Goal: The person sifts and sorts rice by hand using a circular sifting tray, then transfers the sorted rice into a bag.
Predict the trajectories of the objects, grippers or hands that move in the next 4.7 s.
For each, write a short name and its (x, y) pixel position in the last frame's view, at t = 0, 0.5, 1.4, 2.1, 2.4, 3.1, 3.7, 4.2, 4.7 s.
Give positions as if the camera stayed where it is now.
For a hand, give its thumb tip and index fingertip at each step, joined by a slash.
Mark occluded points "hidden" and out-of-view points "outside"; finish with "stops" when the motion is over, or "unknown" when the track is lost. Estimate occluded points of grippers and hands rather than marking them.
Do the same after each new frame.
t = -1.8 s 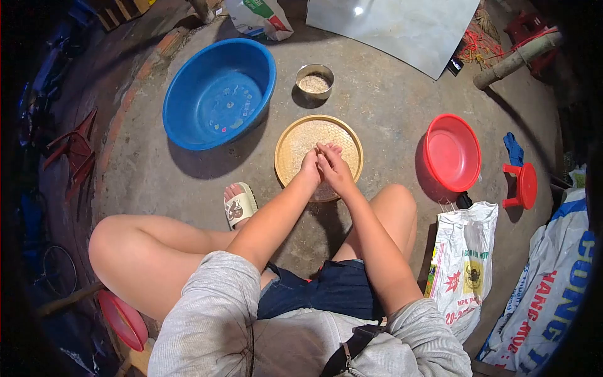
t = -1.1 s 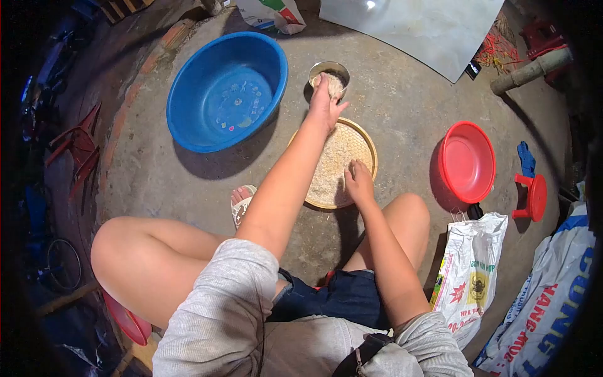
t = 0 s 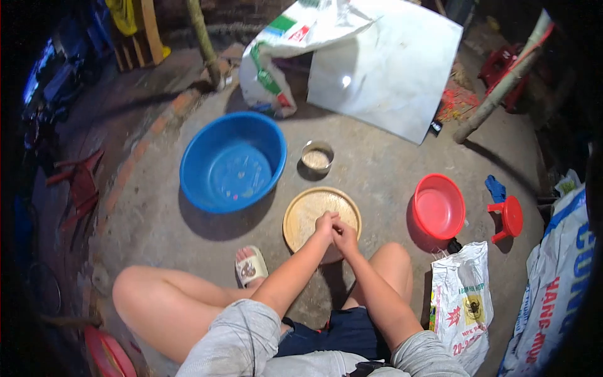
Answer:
left hand: (327, 208)/(337, 211) (321, 179)/(335, 174) (306, 186)/(320, 182) (319, 256)/(320, 248) (322, 238)/(321, 235) (328, 255)/(333, 249) (331, 226)/(328, 217) (353, 217)/(353, 213) (324, 224)/(320, 210)
right hand: (331, 229)/(330, 222) (355, 232)/(360, 227) (335, 255)/(335, 249) (338, 250)/(340, 248) (344, 240)/(341, 243) (356, 241)/(350, 238) (359, 225)/(352, 224) (357, 222)/(349, 219) (360, 217)/(352, 214)

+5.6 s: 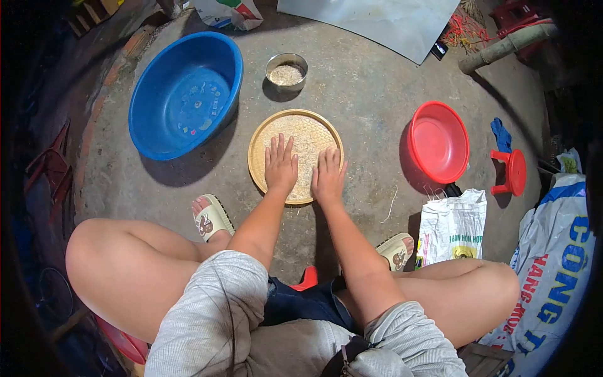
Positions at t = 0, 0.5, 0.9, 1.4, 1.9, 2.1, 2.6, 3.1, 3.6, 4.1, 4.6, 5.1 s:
left hand: (294, 156)/(291, 138) (287, 127)/(297, 123) (276, 123)/(289, 121) (285, 141)/(298, 143) (264, 134)/(279, 133) (275, 137)/(289, 138) (280, 126)/(292, 124) (282, 139)/(294, 141) (305, 135)/(313, 139) (310, 126)/(303, 128) (290, 159)/(282, 140) (290, 158)/(282, 138)
right hand: (319, 169)/(327, 152) (316, 153)/(316, 151) (306, 158)/(307, 138) (301, 156)/(301, 153) (296, 171)/(293, 161) (300, 170)/(300, 166) (306, 160)/(310, 145) (314, 161)/(312, 157) (322, 140)/(310, 140) (329, 146)/(319, 142) (322, 139)/(311, 135) (331, 94)/(330, 104)

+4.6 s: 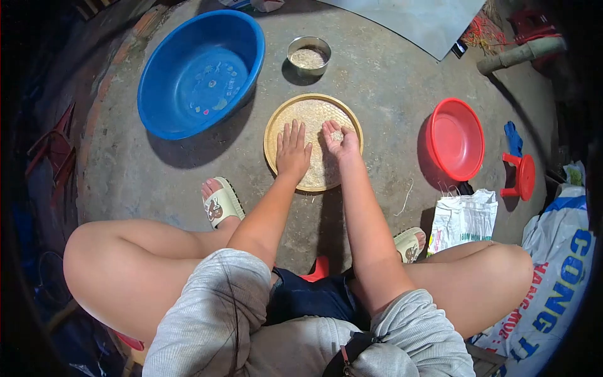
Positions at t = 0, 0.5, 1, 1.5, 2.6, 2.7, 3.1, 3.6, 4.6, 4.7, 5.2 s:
round woven bamboo sifting tray: (313, 142) (313, 142) (315, 142) (358, 150) (361, 158) (351, 154) stops
left hand: (309, 145)/(302, 124) (309, 143)/(302, 123) (293, 135)/(283, 119) (323, 134)/(313, 138) (329, 136)/(318, 142) (319, 132)/(309, 137) (315, 137)/(306, 129) (362, 155)/(360, 132) (370, 139)/(371, 137) (377, 144)/(378, 140) (360, 140)/(358, 123)
right hand: (343, 126)/(331, 121) (355, 81)/(352, 91) (361, 142)/(368, 140) (404, 157)/(404, 159) (406, 170)/(406, 173) (397, 165)/(398, 168) (391, 163)/(395, 163) (393, 164)/(396, 162) (381, 130)/(363, 125) (380, 128)/(363, 121) (382, 149)/(377, 140)

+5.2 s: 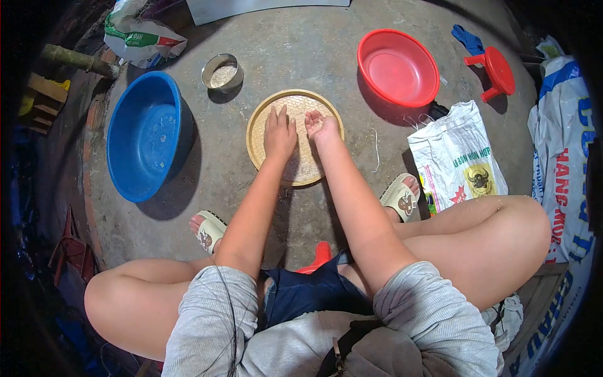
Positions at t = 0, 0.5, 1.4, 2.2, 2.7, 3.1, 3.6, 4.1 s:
left hand: (292, 120)/(284, 106) (292, 143)/(282, 122) (292, 143)/(284, 123) (256, 150)/(243, 138) (251, 148)/(248, 141) (268, 130)/(282, 132) (242, 141)/(252, 137) (262, 131)/(275, 131)
right hand: (324, 116)/(315, 111) (306, 110)/(295, 107) (297, 106)/(294, 109) (338, 136)/(344, 127) (287, 167)/(286, 164) (279, 146)/(278, 139) (284, 178)/(282, 172) (267, 151)/(266, 146)

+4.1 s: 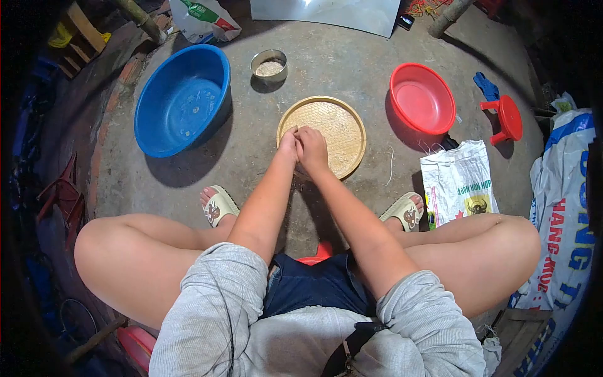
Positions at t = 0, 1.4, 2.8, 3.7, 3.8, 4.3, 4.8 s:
left hand: (295, 125)/(306, 127) (291, 130)/(301, 132) (291, 131)/(299, 128) (295, 120)/(304, 120) (302, 118)/(310, 117) (341, 120)/(339, 118) (274, 124)/(274, 128)
right hand: (299, 140)/(299, 135) (315, 140)/(317, 137) (311, 148)/(312, 145) (316, 131)/(319, 130) (314, 121)/(317, 122) (337, 121)/(332, 120) (297, 51)/(282, 61)

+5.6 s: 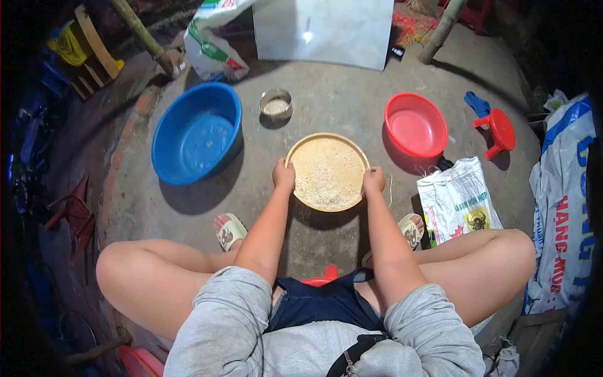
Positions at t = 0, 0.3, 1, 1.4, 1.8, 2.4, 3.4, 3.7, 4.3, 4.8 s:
round woven bamboo sifting tray: (327, 172) (332, 88) hidden (345, 368) (338, 210) (335, 170) (351, 161) (350, 155) (313, 161) (331, 167)
left hand: (291, 162)/(287, 159) (271, 76)/(276, 71) unknown
right hand: (366, 169)/(371, 171) (399, 78)/(401, 81) unknown

